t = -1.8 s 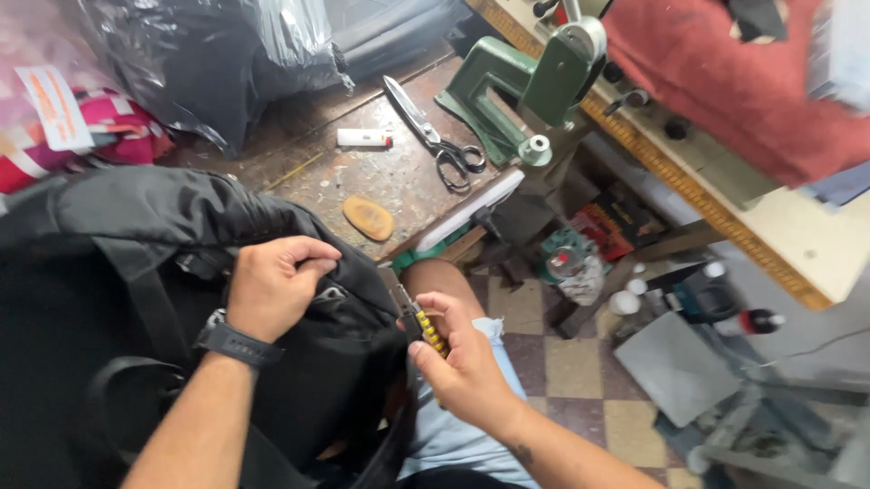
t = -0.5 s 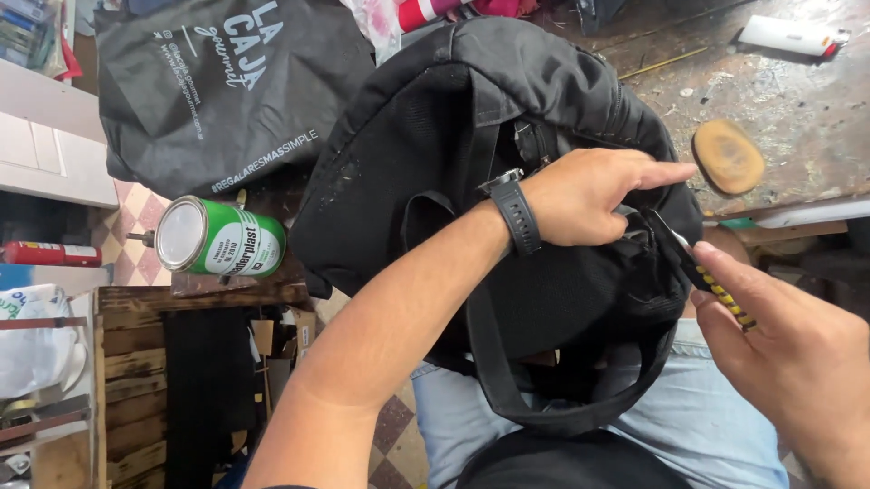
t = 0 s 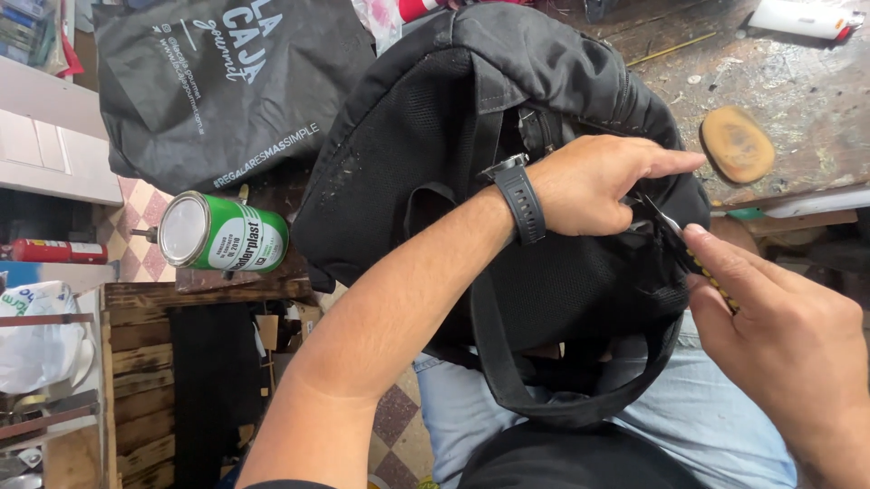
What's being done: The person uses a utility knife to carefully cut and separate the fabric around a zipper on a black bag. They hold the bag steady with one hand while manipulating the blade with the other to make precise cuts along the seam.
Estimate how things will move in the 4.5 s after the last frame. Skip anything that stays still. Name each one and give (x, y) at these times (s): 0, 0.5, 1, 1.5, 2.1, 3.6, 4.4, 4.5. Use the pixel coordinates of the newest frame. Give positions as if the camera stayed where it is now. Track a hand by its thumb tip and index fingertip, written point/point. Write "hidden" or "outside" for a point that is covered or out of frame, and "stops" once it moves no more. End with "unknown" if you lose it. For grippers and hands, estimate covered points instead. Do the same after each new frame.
black zippered backpack: (506, 208) (505, 209) (508, 213) (510, 214) (513, 213) (520, 218) stops
yellow and black utility knife: (692, 254) (703, 270) (694, 268) (698, 270) (710, 281) (739, 302) (696, 272) (691, 269)
left hand: (619, 206)/(706, 159) (617, 207)/(704, 156) (610, 206)/(706, 157) (608, 214)/(708, 151) (611, 215)/(715, 144) (641, 221)/(723, 183) (637, 217)/(717, 182) (636, 215)/(717, 183)
right hand: (707, 273)/(694, 231) (713, 289)/(709, 247) (698, 305)/(692, 248) (704, 299)/(700, 253) (726, 300)/(719, 260) (743, 319)/(747, 281) (717, 309)/(715, 257) (705, 306)/(706, 253)

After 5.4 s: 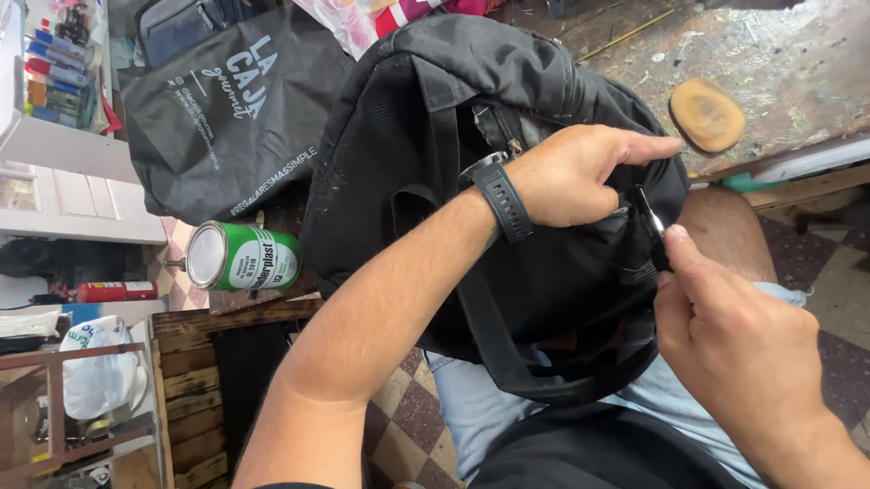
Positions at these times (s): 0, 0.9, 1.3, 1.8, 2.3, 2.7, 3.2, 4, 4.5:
black zippered backpack: (496, 211) (500, 209) (496, 211) (496, 234) stops
yellow and black utility knife: (659, 242) (756, 196) (715, 146) (682, 87) (638, 255) (622, 256) (619, 254) (625, 253) (716, 264)
left hand: (602, 195)/(680, 143) (633, 201)/(640, 193) (608, 218)/(614, 202) (587, 189)/(611, 164) (557, 200)/(628, 133) (555, 208)/(632, 139) (560, 211)/(637, 143) (559, 216)/(635, 137) (583, 200)/(620, 119)
right hand: (688, 277)/(679, 233) (678, 208)/(732, 177) (655, 182)/(690, 144) (623, 134)/(654, 74) (653, 288)/(641, 239) (635, 282)/(622, 237) (630, 278)/(622, 237) (638, 272)/(633, 235) (728, 243)/(683, 212)

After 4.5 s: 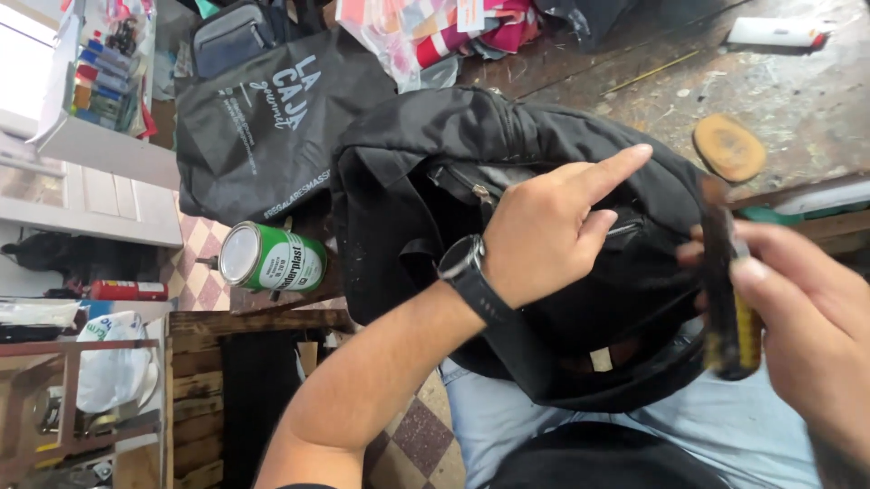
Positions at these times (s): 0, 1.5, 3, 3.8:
yellow and black utility knife: (727, 283) (658, 283) (737, 272) (715, 232)
left hand: (605, 219)/(642, 147) (614, 235)/(625, 224) (594, 243)/(591, 230) (607, 214)/(602, 224)
right hand: (739, 263)/(697, 234) (661, 314)/(661, 267) (735, 256)/(699, 224) (658, 239)/(687, 218)

